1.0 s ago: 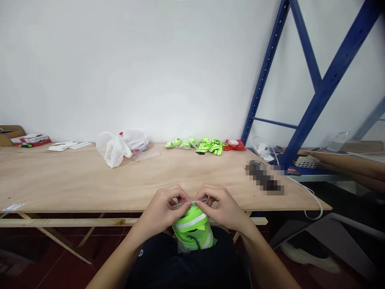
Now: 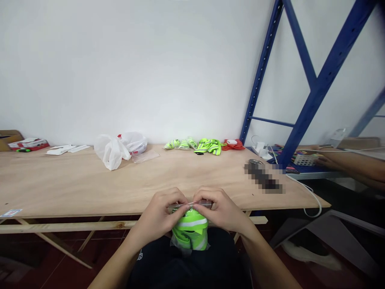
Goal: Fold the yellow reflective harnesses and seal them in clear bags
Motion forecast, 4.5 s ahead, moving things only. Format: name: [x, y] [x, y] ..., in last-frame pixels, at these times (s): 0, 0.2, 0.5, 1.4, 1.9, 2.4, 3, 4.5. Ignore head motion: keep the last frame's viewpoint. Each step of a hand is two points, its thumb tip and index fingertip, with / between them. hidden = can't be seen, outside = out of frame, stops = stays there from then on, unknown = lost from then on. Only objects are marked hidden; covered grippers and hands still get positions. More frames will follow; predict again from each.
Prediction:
folded yellow harness in clear bag: [191, 228] [195, 228] [193, 225] [186, 147] [185, 152] [176, 150] stops
left hand: [189, 204]/[190, 210] [188, 204]/[189, 207] [183, 200]/[182, 207] [176, 166]/[178, 161] [189, 166]/[193, 156] [184, 162]/[186, 158] [178, 163]/[180, 160] [175, 161]/[178, 162]
right hand: [194, 204]/[194, 209] [197, 202]/[197, 208] [198, 199]/[197, 203] [211, 184]/[203, 178] [207, 184]/[201, 182] [213, 171]/[212, 169] [210, 159]/[212, 156] [210, 150]/[208, 149]

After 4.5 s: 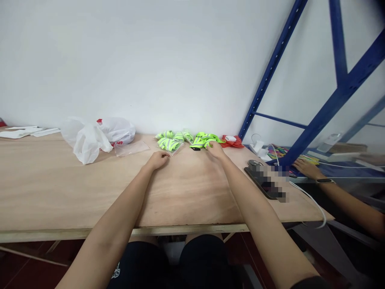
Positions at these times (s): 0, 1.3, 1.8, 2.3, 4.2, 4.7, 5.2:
yellow reflective harness with black buckles: [205, 141] [204, 164] [202, 128] [164, 129] [174, 180] [166, 184] [165, 182]
left hand: [166, 157]/[170, 157] [196, 161]/[194, 160] [151, 118]/[157, 124] [97, 103]/[94, 104] [161, 199]/[165, 202] [133, 183]/[138, 182] [137, 180]/[135, 173]
right hand: [207, 146]/[205, 145] outside [314, 38]/[312, 30] [237, 124]/[238, 118] [259, 174]/[265, 172] unknown

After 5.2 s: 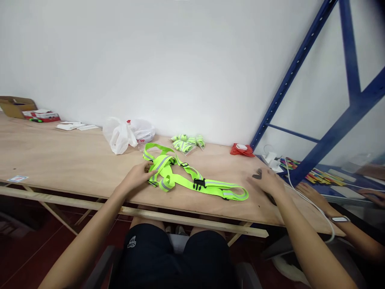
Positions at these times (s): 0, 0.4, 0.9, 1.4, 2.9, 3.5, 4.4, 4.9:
yellow reflective harness with black buckles: [180, 174] [180, 174] [171, 170] [173, 171] [176, 177] [168, 181] [197, 179] [195, 174]
left hand: [158, 170]/[156, 164] [156, 162]/[160, 156] [99, 130]/[91, 123] [95, 148]/[93, 142] [182, 199]/[183, 180] [150, 181]/[154, 169] [201, 178]/[210, 173] [239, 180]/[236, 178]
right hand: [249, 176]/[258, 170] [200, 189]/[198, 175] [228, 171]/[230, 175] [250, 151]/[249, 151] [216, 218]/[210, 204] [205, 198]/[203, 181] [200, 212]/[195, 200] unknown

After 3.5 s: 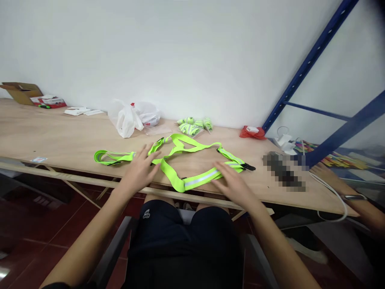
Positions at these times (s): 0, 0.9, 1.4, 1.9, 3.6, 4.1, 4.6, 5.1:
yellow reflective harness with black buckles: [176, 162] [205, 161] [203, 157] [202, 153] [174, 151] [170, 149] [173, 152] [175, 152]
left hand: [159, 163]/[162, 151] [208, 160]/[218, 156] [248, 162]/[246, 159] [208, 161]/[214, 152] [151, 156]/[148, 150] [182, 183]/[187, 175] [181, 191]/[186, 175] [179, 190]/[188, 174]
right hand: [214, 179]/[211, 163] [208, 191]/[203, 180] unknown

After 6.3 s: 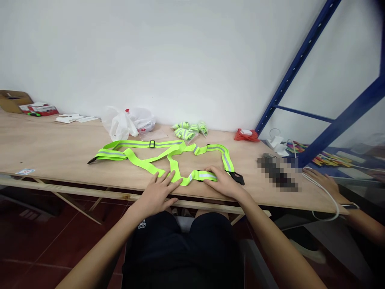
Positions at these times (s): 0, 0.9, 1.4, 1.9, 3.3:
right hand: [206, 179]/[204, 172] [223, 186]/[220, 186] [230, 198]/[225, 190] [229, 184]/[220, 178] [239, 183]/[245, 174]

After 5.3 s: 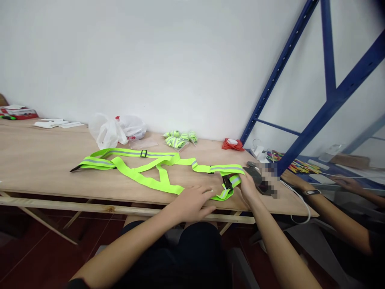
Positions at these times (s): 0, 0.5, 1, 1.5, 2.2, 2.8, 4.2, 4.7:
left hand: [213, 203]/[213, 194] [203, 221]/[208, 195] [198, 218]/[203, 194] [199, 218]/[203, 194] [202, 215]/[204, 190] [217, 206]/[217, 192] [216, 201]/[218, 198] [215, 201]/[217, 198]

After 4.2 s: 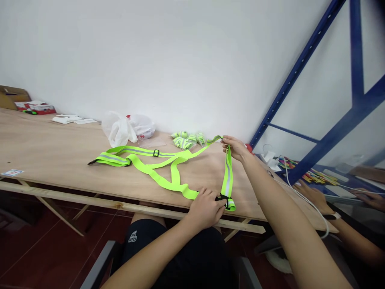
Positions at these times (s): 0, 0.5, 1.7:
right hand: [222, 140]/[224, 137] [214, 144]/[219, 135] [214, 137]/[216, 134]

